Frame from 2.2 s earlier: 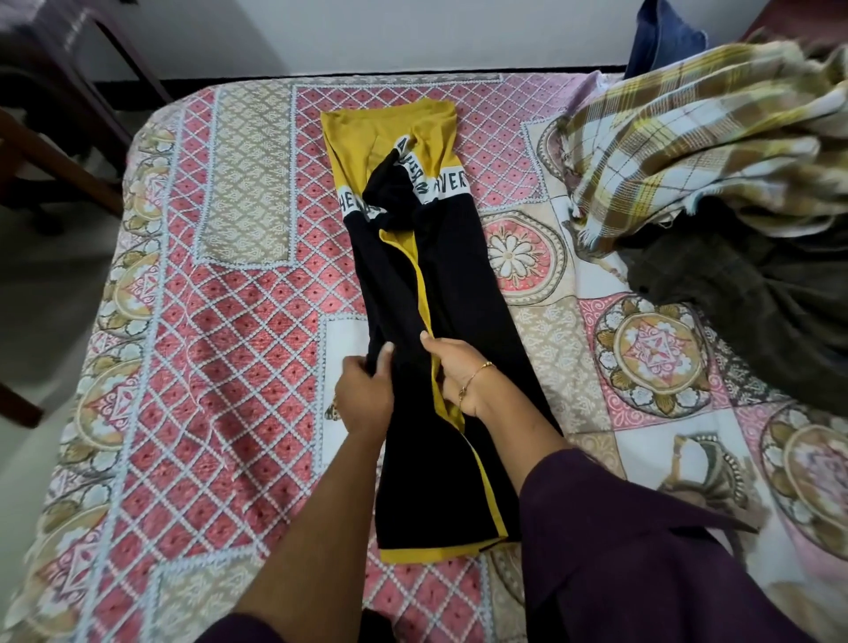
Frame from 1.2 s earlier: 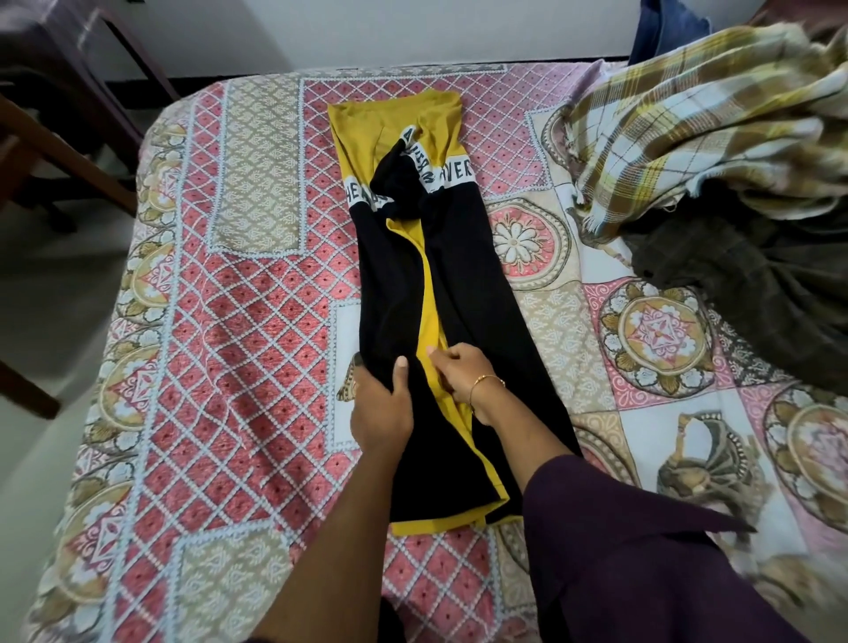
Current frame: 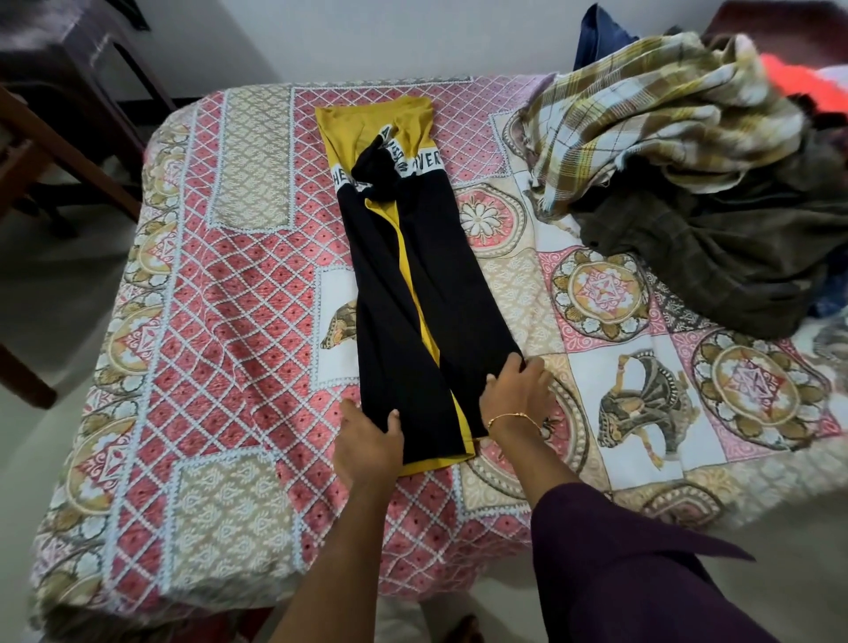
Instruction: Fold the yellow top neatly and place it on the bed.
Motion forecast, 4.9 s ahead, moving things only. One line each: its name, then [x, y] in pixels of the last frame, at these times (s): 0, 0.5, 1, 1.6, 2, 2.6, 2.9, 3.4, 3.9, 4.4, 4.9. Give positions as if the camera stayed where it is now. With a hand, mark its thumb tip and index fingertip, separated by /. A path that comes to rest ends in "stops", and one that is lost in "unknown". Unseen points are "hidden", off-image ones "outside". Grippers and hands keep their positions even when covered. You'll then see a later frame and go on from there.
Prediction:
yellow and black T-shirt: [411, 278] [404, 236] [392, 221] [400, 215] [389, 161] [383, 164] [384, 162] [386, 166] [383, 147] [376, 118] [377, 138]
left hand: [389, 410]/[354, 405] [386, 340]/[396, 335] [349, 255]/[334, 266] [379, 290]/[347, 293] [334, 192]/[342, 178] [352, 202]/[336, 224] [353, 226]/[348, 240] [325, 228]/[330, 237] [329, 195]/[326, 189] [306, 88]/[311, 90] [332, 106]/[307, 125]
right hand: [494, 376]/[515, 361] [494, 315]/[487, 300] [477, 254]/[488, 260] [450, 280]/[463, 294] [442, 160]/[434, 166] [436, 180]/[452, 192] [449, 192]/[446, 202] [473, 197]/[472, 209] [457, 171]/[465, 168] [429, 83]/[426, 88] [404, 114]/[422, 103]

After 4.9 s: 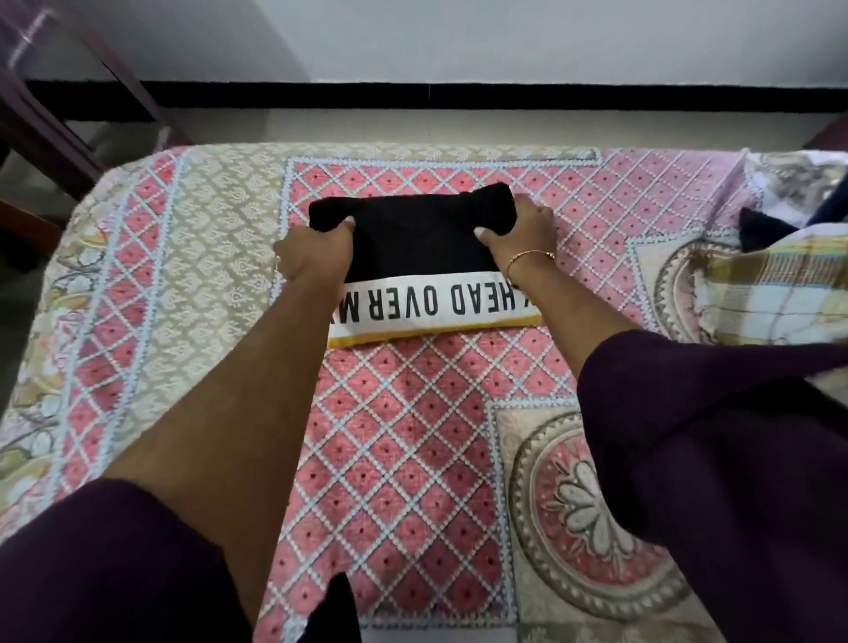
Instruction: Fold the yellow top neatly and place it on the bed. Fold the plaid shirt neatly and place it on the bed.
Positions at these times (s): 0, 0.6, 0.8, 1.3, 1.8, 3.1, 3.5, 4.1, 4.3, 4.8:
yellow and black T-shirt: [424, 265] [462, 264] [501, 379] [554, 465] [525, 479] [283, 420] [282, 413] [230, 424] [184, 401] [184, 401]
left hand: [351, 215]/[307, 234] [401, 330]/[379, 311] [516, 590]/[527, 547] outside [634, 450]/[605, 403] [30, 388]/[54, 424] [26, 410]/[65, 423] [137, 408]/[131, 375] [282, 436]/[278, 403] outside
right hand: [477, 227]/[509, 203] [556, 242]/[560, 205] [615, 402]/[589, 385] [683, 596]/[679, 625] outside [299, 364]/[275, 364] [275, 353]/[248, 356] [281, 373]/[272, 341] [370, 384]/[358, 343] outside

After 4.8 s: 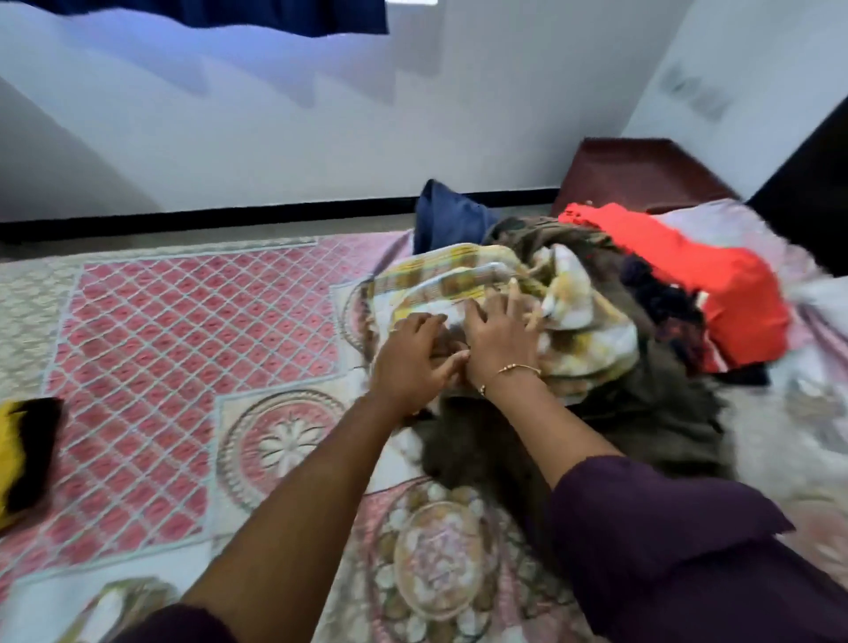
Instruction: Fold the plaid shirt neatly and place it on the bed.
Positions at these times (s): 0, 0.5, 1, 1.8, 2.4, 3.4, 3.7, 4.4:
yellow and brown plaid cloth: [510, 316] [484, 349] [425, 254] outside outside [129, 92] [229, 105] [263, 80]
left hand: [463, 353]/[443, 323] [520, 320]/[503, 298] outside unknown
right hand: [464, 336]/[466, 305] [566, 270]/[541, 256] outside unknown

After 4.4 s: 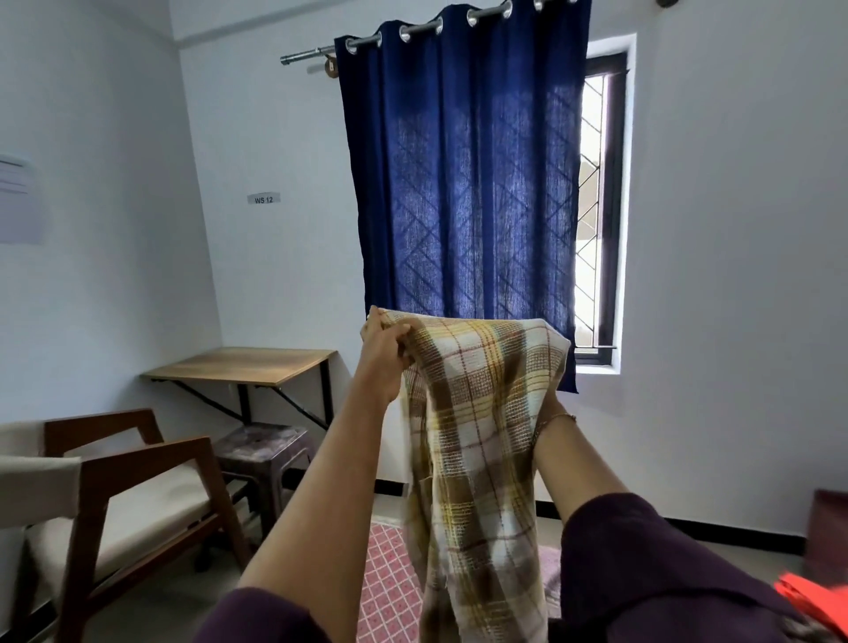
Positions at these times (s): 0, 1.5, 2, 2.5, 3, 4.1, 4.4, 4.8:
yellow and brown plaid cloth: [477, 464] [416, 486] [400, 510] [410, 563] [421, 565] [429, 567] [428, 548] [433, 574]
left hand: [408, 334]/[387, 315] [328, 314]/[336, 308] [277, 329]/[279, 316] [241, 355]/[241, 358] [212, 401]/[198, 385] [240, 439]/[183, 395] [213, 384]/[192, 362] [205, 399]/[208, 391]
right hand: [522, 360]/[506, 367] [533, 386]/[527, 375] [518, 347]/[495, 355] [545, 351]/[544, 349] [549, 400]/[572, 371] [574, 396]/[600, 351] [593, 372]/[624, 332] [591, 363]/[609, 327]

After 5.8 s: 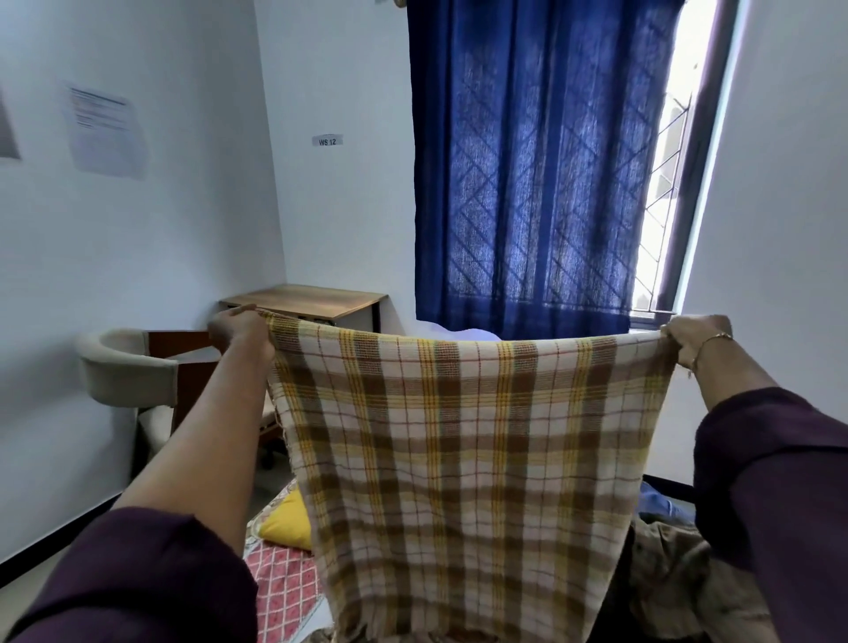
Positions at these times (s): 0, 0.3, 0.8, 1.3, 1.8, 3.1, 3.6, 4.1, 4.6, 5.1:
yellow and brown plaid cloth: [466, 477] [454, 479] [430, 464] [441, 392] [448, 380] [406, 435] [418, 453] [425, 464] [415, 453] [395, 430]
left hand: [240, 319]/[256, 308] [263, 310]/[256, 296] [222, 299]/[216, 283] [237, 246]/[222, 216] [446, 202]/[457, 200] [405, 235]/[408, 251] [352, 284]/[356, 297] [373, 306]/[376, 323] [312, 295]/[314, 304] [322, 272]/[322, 282]
right hand: [660, 335]/[663, 324] [647, 320]/[655, 319] [650, 310]/[653, 293] [616, 205]/[621, 211] [458, 188]/[465, 176] [438, 430]/[442, 418] [478, 385]/[470, 383] [509, 389]/[500, 394] [512, 344]/[509, 349] [493, 305]/[489, 309]

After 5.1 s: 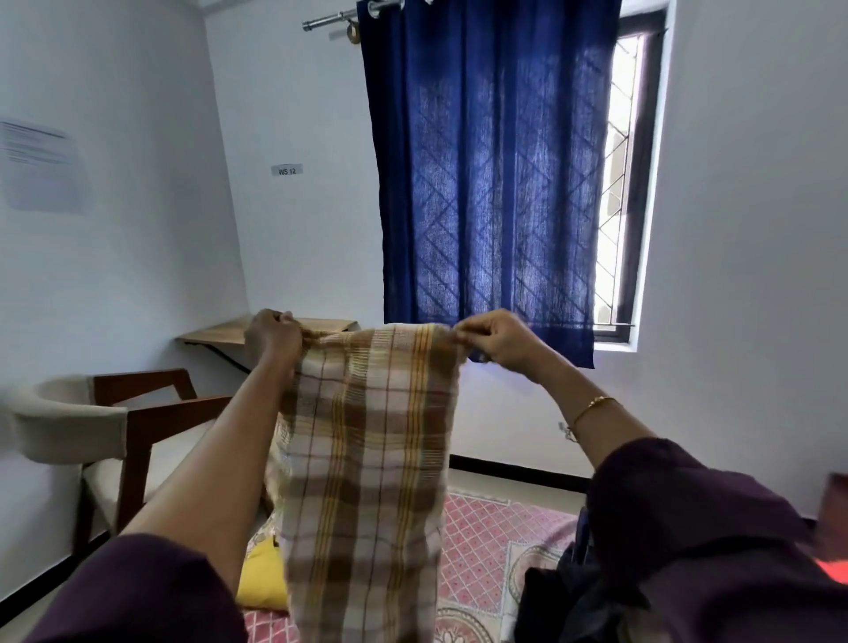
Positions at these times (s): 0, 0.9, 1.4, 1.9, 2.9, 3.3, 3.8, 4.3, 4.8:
yellow and brown plaid cloth: [364, 477] [378, 471] [385, 464] [401, 455] outside [445, 608] [442, 588] [447, 612] [449, 599]
left hand: [279, 313]/[281, 323] [264, 298]/[269, 302] [260, 264]/[265, 271] [330, 309]/[335, 308] outside [341, 569]/[342, 577] [388, 515]/[376, 513] [409, 596]/[387, 615] [414, 581]/[417, 589]
right hand: [458, 339]/[455, 342] [511, 321]/[502, 320] [525, 276]/[520, 277] [511, 323]/[511, 320] outside [529, 546]/[536, 563] [483, 526]/[493, 498] [474, 584]/[507, 595] [470, 573]/[472, 575]

